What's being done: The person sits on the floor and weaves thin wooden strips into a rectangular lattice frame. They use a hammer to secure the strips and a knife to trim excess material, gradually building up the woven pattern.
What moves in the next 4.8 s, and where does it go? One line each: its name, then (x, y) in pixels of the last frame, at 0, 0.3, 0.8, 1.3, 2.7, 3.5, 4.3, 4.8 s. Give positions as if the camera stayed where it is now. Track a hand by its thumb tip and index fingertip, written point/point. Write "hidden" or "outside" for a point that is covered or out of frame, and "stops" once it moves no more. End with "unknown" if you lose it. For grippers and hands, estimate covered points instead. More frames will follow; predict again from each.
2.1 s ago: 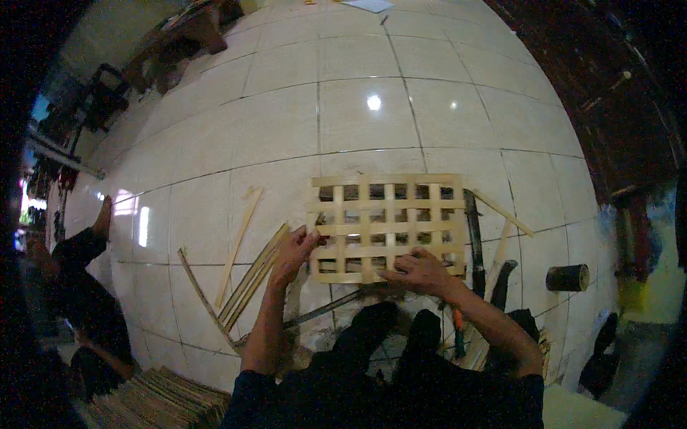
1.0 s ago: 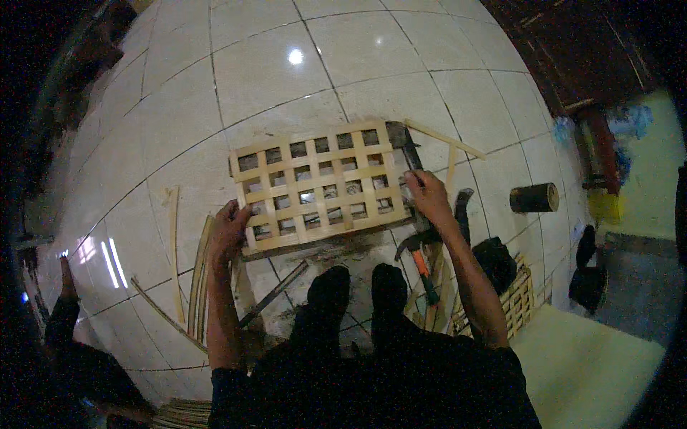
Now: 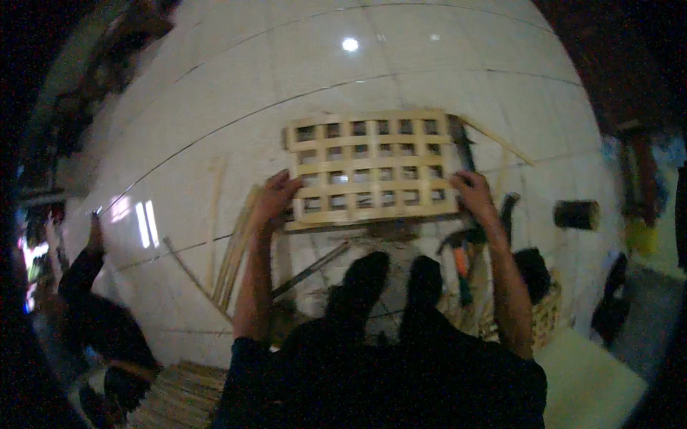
left hand: (301, 182)/(288, 174) (301, 179)/(301, 178) (300, 185)/(296, 182) (296, 182)/(299, 178) (240, 248)/(230, 241) (222, 228)/(216, 225) (237, 230)/(228, 225) (264, 250)/(257, 243)
right hand: (451, 179)/(453, 179) (453, 175)/(455, 178) (450, 176)/(452, 175) (447, 175)/(447, 177) (479, 179)/(476, 185) (483, 179)/(479, 180) stops

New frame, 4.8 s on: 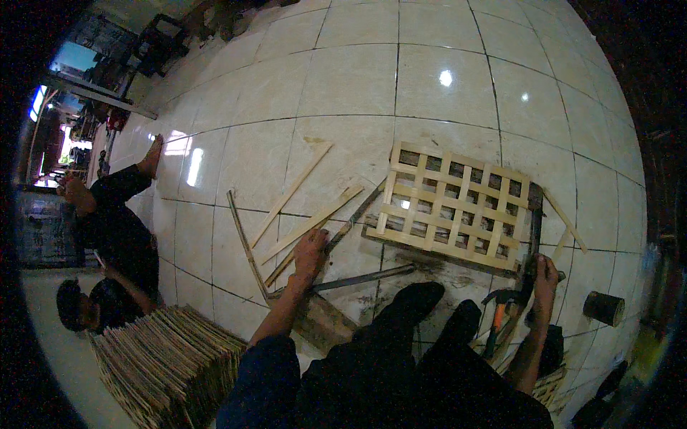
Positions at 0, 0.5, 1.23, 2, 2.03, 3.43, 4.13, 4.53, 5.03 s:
dark bamboo edging strip: (340, 233) (284, 232) (440, 247) stops
left hand: (328, 242)/(324, 234) (290, 234)/(283, 228) (411, 244)/(438, 237) (426, 252)/(448, 240) (427, 253)/(448, 241) (486, 268)/(493, 260) (493, 261)/(496, 254) stops
right hand: (540, 257)/(536, 256) (539, 258)/(534, 259) (526, 260)/(518, 256) (513, 268)/(512, 265) (512, 269)/(512, 265) (521, 276)/(523, 273) (531, 349)/(537, 349) (546, 351)/(541, 352) (519, 270)/(520, 267)

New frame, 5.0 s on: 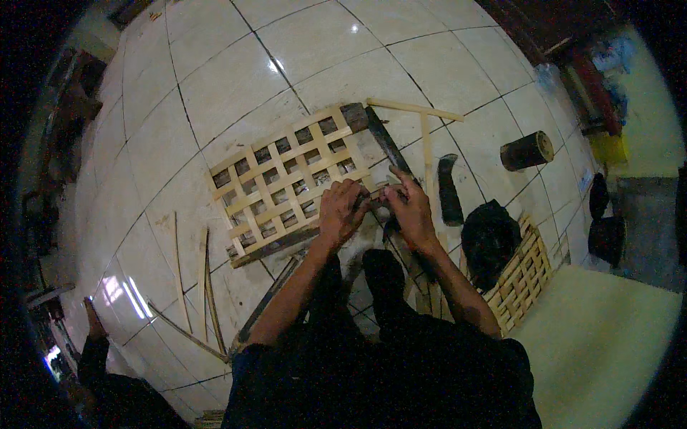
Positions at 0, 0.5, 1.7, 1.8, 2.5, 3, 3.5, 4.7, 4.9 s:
claw hammer with orange and green handle: (407, 243) hidden (407, 236) (410, 237) (403, 224) (397, 227) (407, 235) (396, 216) (405, 221)
right hand: (390, 189)/(391, 185) (383, 192)/(385, 187) (405, 219)/(409, 212) (417, 240)/(422, 232) (404, 236)/(404, 228) (400, 237)/(403, 225) (402, 240)/(403, 228) (396, 236)/(402, 224) (399, 235)/(404, 225)

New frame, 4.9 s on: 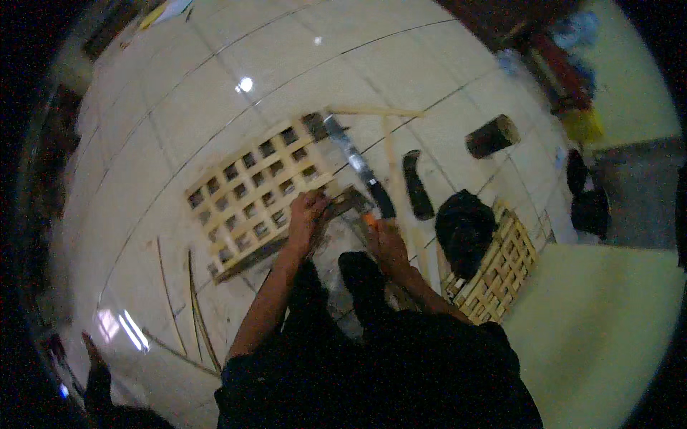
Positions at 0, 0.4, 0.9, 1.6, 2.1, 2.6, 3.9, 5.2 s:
claw hammer with orange and green handle: (368, 219) (380, 255) stops
left hand: (330, 209)/(327, 200) (331, 210)/(329, 200) (258, 256)/(240, 243) (228, 281)/(220, 268) (225, 277)/(219, 264) (225, 276)/(218, 264) (230, 240)/(228, 246) (227, 247)/(228, 252)
right hand: (370, 235)/(375, 225) (388, 259)/(392, 254) (450, 228)/(453, 222) (261, 255)/(248, 244) (261, 251)/(253, 243) (259, 253)/(249, 245) (253, 256)/(237, 251) (257, 258)/(241, 254)

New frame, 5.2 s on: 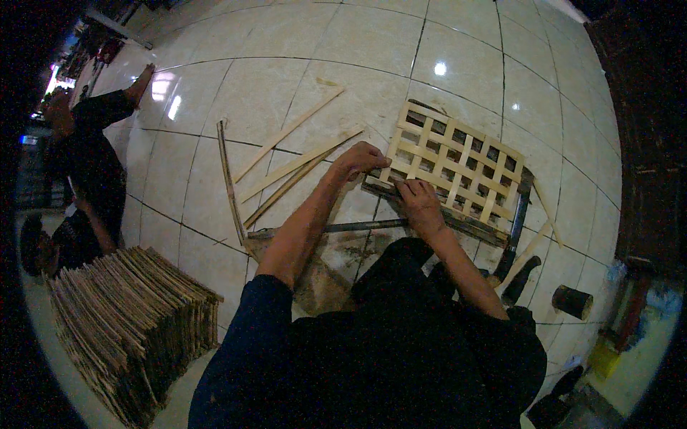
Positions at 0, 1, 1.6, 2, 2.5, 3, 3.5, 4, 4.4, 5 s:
left hand: (390, 165)/(380, 168) (388, 165)/(380, 168) (375, 178)/(375, 162) (365, 180)/(365, 168) (358, 176)/(358, 166) (370, 180)/(372, 174) (374, 180)/(374, 174) (376, 180)/(375, 173) (376, 180)/(375, 173) (373, 193)/(376, 183)
right hand: (404, 200)/(400, 184) (406, 202)/(396, 182) (401, 204)/(396, 185) (462, 252)/(471, 236) (503, 332)/(503, 331) (517, 341)/(518, 341) (417, 204)/(420, 200) (391, 184)/(397, 183) (387, 187)/(394, 185) (388, 193)/(389, 187)

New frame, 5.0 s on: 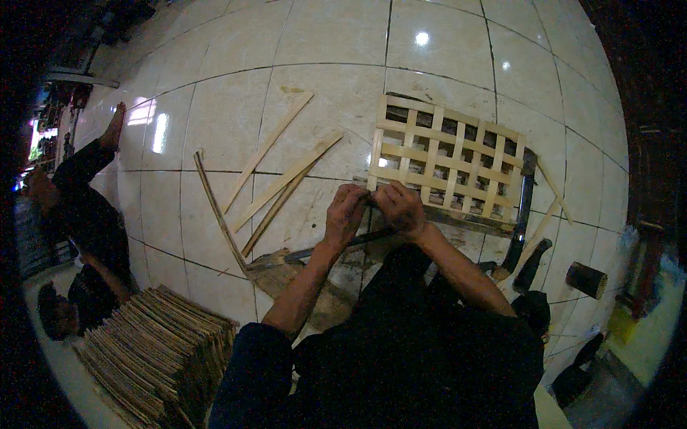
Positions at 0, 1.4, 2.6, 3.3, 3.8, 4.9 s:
claw hammer with orange and green handle: hidden (481, 282) (411, 225) (416, 228) (405, 215) (462, 256)
left hand: (363, 201)/(365, 191) (367, 201)/(367, 196) (368, 202)/(367, 194) (363, 190)/(355, 170) (362, 189)/(354, 169) (421, 207)/(436, 194)
right hand: (379, 199)/(379, 195) (476, 289)/(481, 282) (411, 232)/(410, 219) (409, 236)/(404, 216) (407, 230)/(407, 220) (471, 272)/(478, 267)

